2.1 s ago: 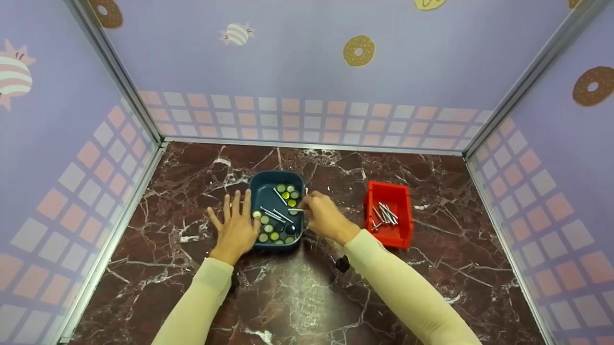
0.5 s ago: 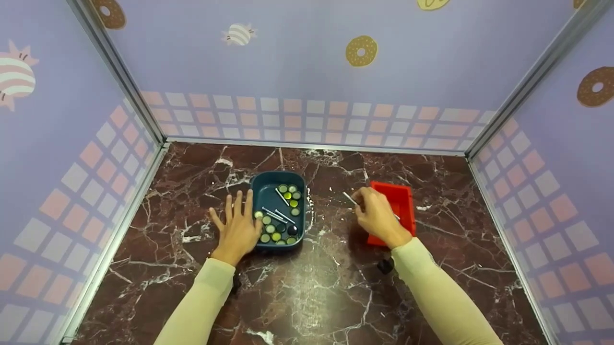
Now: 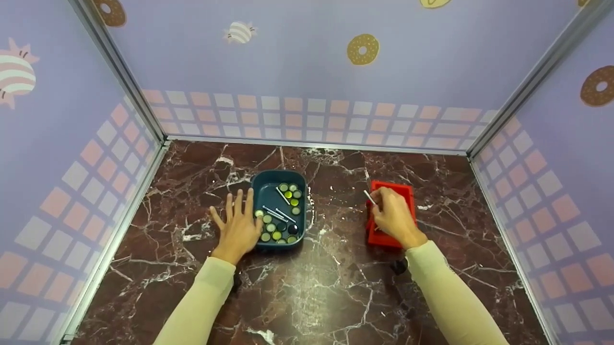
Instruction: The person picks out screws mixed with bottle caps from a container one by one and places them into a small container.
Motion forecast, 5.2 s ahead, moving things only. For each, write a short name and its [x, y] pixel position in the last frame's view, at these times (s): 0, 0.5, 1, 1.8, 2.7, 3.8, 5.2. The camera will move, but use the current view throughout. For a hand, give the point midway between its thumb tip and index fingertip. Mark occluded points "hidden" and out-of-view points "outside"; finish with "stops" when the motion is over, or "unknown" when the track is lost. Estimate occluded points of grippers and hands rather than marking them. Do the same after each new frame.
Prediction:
long silver screw: [370, 198] [382, 199] [385, 202] [382, 208] hidden hidden hidden
right hand: [371, 199] [381, 198] [384, 200] [382, 206] [379, 200] [353, 198] [300, 204]

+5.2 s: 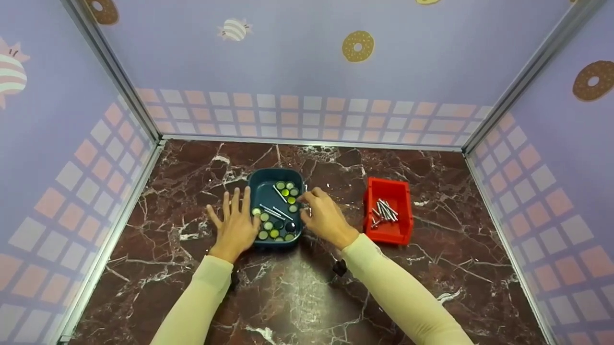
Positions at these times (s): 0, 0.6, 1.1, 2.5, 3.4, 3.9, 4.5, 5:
long silver screw: [270, 210] [270, 210] [270, 210] hidden [274, 208] [279, 206] [292, 201] [303, 199]
right hand: [297, 202] [277, 207] [273, 209] [272, 209] [269, 205] [273, 202] [286, 197] [298, 193]

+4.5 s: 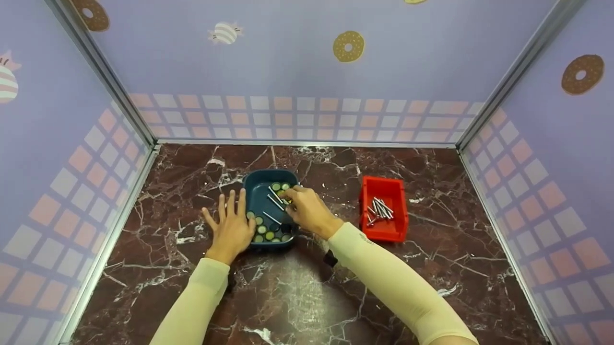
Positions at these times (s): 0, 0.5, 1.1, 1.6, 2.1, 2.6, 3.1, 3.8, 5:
long silver screw: [287, 202] [298, 200] [314, 196] [333, 192] [356, 190] [375, 193] [376, 200] hidden hidden
right hand: [281, 198] [292, 194] [310, 191] [329, 187] [351, 184] [372, 186] [373, 191] [363, 180] [280, 197]

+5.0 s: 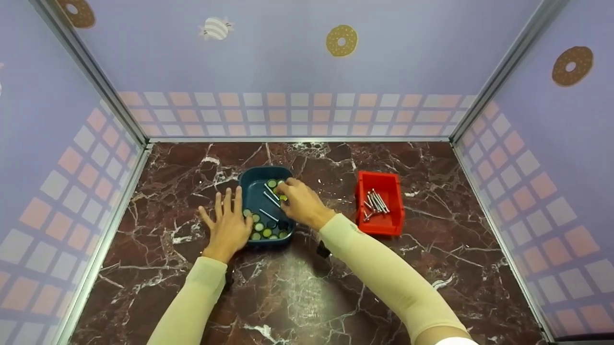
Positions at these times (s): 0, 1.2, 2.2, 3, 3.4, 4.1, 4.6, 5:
long silver screw: [269, 215] hidden hidden hidden [264, 207] [279, 201] [292, 199] [305, 196]
right hand: [276, 194] [263, 209] [264, 210] [260, 206] [261, 204] [274, 197] [288, 195] [301, 192]

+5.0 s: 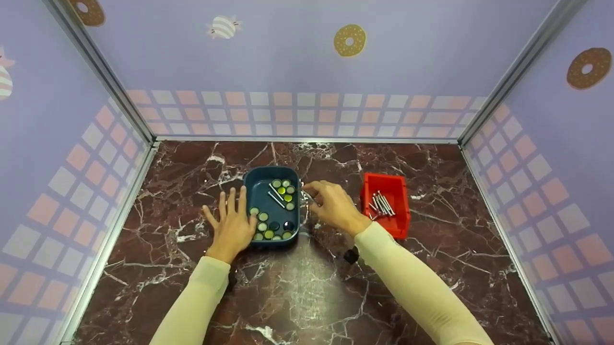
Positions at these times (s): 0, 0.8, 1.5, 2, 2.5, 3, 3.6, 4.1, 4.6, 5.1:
long silver screw: [310, 197] [343, 192] [369, 187] [376, 193] [376, 198] hidden hidden hidden hidden hidden
right hand: [305, 193] [340, 187] [366, 184] [373, 189] [375, 192] [371, 183] [357, 178] [334, 179] [310, 183] [287, 187]

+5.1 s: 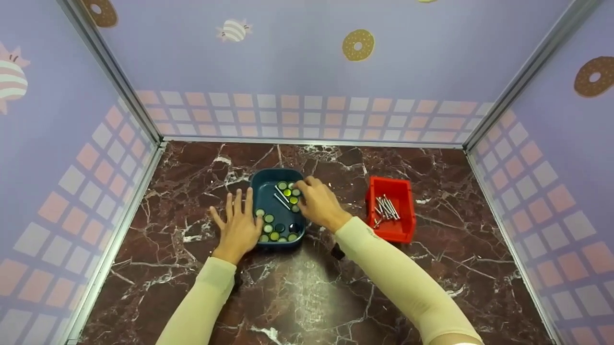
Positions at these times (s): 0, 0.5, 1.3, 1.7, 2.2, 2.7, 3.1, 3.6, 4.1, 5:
long silver screw: [281, 201] [281, 201] hidden hidden hidden hidden [275, 203] [283, 198] [298, 195] [325, 189]
right hand: [294, 189] [275, 195] [273, 206] [272, 206] [272, 208] [272, 206] [273, 201] [281, 195] [292, 190] [321, 184]

